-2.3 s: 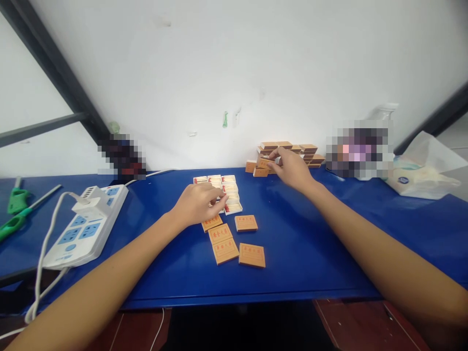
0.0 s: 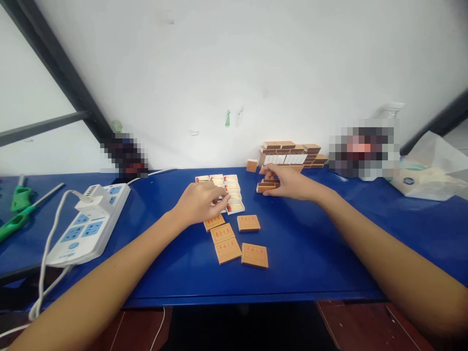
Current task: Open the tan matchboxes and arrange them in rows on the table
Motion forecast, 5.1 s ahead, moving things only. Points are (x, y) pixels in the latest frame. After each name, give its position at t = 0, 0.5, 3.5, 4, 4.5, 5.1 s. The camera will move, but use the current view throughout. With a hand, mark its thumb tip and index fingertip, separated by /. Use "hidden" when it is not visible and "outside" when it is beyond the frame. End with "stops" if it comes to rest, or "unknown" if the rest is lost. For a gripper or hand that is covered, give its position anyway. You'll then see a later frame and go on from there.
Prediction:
stack of tan matchbox sleeves: (266, 185) (261, 189) (332, 146) (327, 149) stops
right hand: (263, 194)/(260, 178) (257, 196)/(258, 187) (325, 153)/(326, 143) (323, 157)/(323, 144) (319, 152)/(328, 150) (319, 156)/(327, 147)

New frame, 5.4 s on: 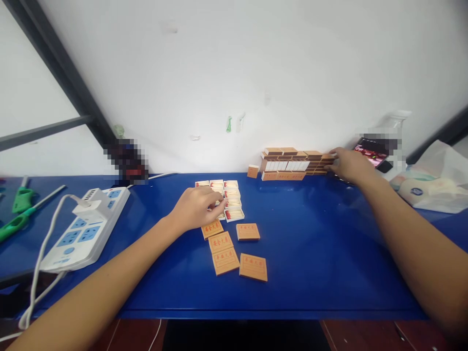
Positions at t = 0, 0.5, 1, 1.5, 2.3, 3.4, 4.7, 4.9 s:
tan matchbox sleeve: (253, 172) (253, 172) (253, 172) (253, 170) (327, 152) (327, 152) hidden hidden
tan matchbox: (248, 232) (248, 232) (248, 232) (248, 232) (248, 232) (248, 232) (233, 192) (234, 191)
left hand: (224, 200)/(216, 208) (225, 200)/(217, 207) (225, 201)/(218, 207) (225, 202)/(221, 207) (225, 202)/(221, 207) (224, 201)/(219, 206) (231, 201)/(229, 186) (231, 201)/(228, 185)

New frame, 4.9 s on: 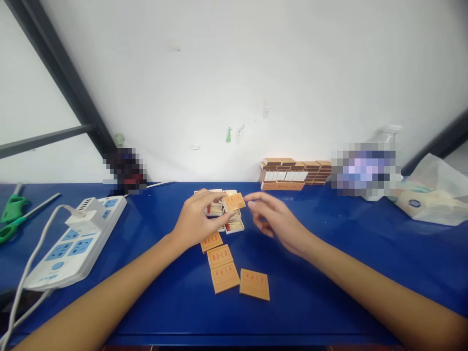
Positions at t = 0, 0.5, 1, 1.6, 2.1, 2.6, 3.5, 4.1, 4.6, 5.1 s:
tan matchbox: (234, 202) (240, 206) (251, 196) (254, 199) (253, 201) (252, 201) (256, 206) stops
tan matchbox: (254, 284) (254, 284) (254, 284) (254, 284) (254, 284) (254, 284) (254, 284) (248, 211) (242, 202) (257, 195)
white tray of matches: hidden (229, 208) (226, 196) (192, 180) (200, 185) (204, 190) (201, 193) (199, 196) (199, 196) hidden
white tray of matches: hidden hidden hidden hidden hidden hidden hidden hidden (228, 207) (224, 195)
left hand: (231, 212)/(228, 196) (237, 220)/(233, 201) (225, 205)/(220, 193) (194, 186)/(190, 179) (199, 187)/(198, 184) (209, 181)/(205, 190) (216, 186)/(215, 189) (244, 223)/(247, 204) (241, 211)/(239, 195) (231, 203)/(227, 190)
right hand: (247, 202)/(246, 200) (244, 205)/(251, 215) (256, 195)/(268, 205) (259, 199)/(266, 204) (257, 202)/(263, 205) (257, 201)/(262, 205) (253, 233)/(256, 227) (251, 221)/(245, 206) (248, 208)/(247, 208) (262, 194)/(271, 200)

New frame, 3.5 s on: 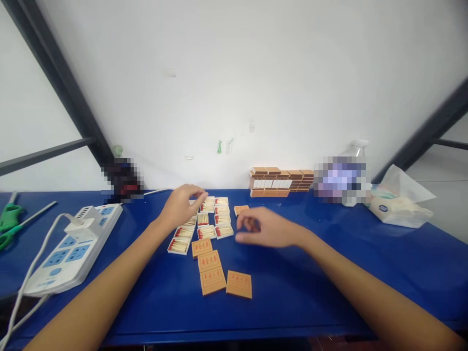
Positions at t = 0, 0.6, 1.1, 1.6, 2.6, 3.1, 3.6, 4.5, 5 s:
tan matchbox: (239, 284) (235, 219) (230, 211) (245, 204) (243, 207) stops
white tray of matches: hidden hidden (216, 215) (214, 204) (212, 198) stops
white tray of matches: (203, 218) (203, 218) (203, 218) (203, 218) (203, 218) (203, 218) (206, 226) (209, 208) (211, 205)
left hand: (207, 195)/(206, 199) (232, 230)/(234, 213) (229, 219)/(227, 204) (221, 211)/(217, 199) (219, 195)/(215, 197) (216, 201)/(205, 202) (217, 228)/(200, 225) (215, 205)/(214, 204) (218, 196)/(212, 202)
right hand: (239, 239)/(243, 233) (238, 228)/(233, 214) (233, 216)/(234, 216) (250, 203)/(257, 209) (246, 207)/(244, 208) (246, 205)/(247, 204) (246, 206)/(248, 208) (245, 207)/(247, 208) (245, 210)/(241, 200)

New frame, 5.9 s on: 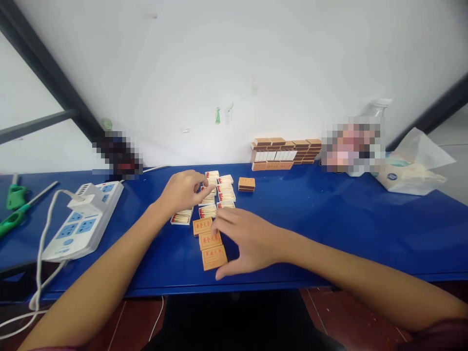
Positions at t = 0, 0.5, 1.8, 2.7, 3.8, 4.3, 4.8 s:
tan matchbox: (214, 257) (221, 236) (227, 184) hidden (246, 179) stops
tan matchbox: (209, 240) (209, 240) (209, 240) (209, 240) (209, 234) (227, 207) (222, 189)
white tray of matches: hidden hidden (214, 188) (198, 170) (226, 172) stops
left hand: (213, 187)/(206, 190) (218, 187)/(214, 188) (228, 193)/(226, 177) (204, 175)/(201, 167) (213, 179)/(213, 180) (223, 202)/(225, 187) (224, 198)/(224, 186)
right hand: (219, 277)/(216, 238) (224, 247)/(225, 229) (233, 185)/(233, 188) unknown

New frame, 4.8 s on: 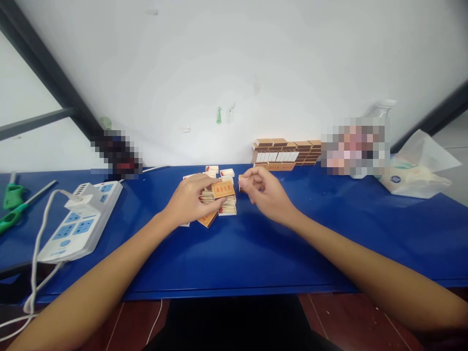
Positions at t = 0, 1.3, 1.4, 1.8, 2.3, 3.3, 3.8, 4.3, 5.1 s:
tan matchbox: (223, 189) (258, 167) (259, 167) (268, 170) (247, 176) stops
tan matchbox: (208, 219) (208, 219) (208, 219) (208, 219) (209, 212) (221, 190) (235, 192) (262, 163) (270, 158)
white tray of matches: hidden hidden hidden hidden hidden hidden (219, 196) (206, 207) (208, 216)
left hand: (225, 199)/(224, 186) (238, 230)/(238, 217) (236, 227)/(239, 209) (218, 211)/(198, 210) (214, 221)/(195, 215) (226, 199)/(221, 186) (231, 205)/(224, 193) (209, 217)/(206, 205) (203, 224)/(199, 214)
right hand: (239, 184)/(244, 182) (265, 166)/(272, 172) (266, 166)/(272, 173) (270, 164)/(280, 170) (249, 171)/(263, 180) (240, 182)/(242, 186) (238, 184)/(246, 196) (270, 158)/(276, 168) (279, 155)/(281, 163)

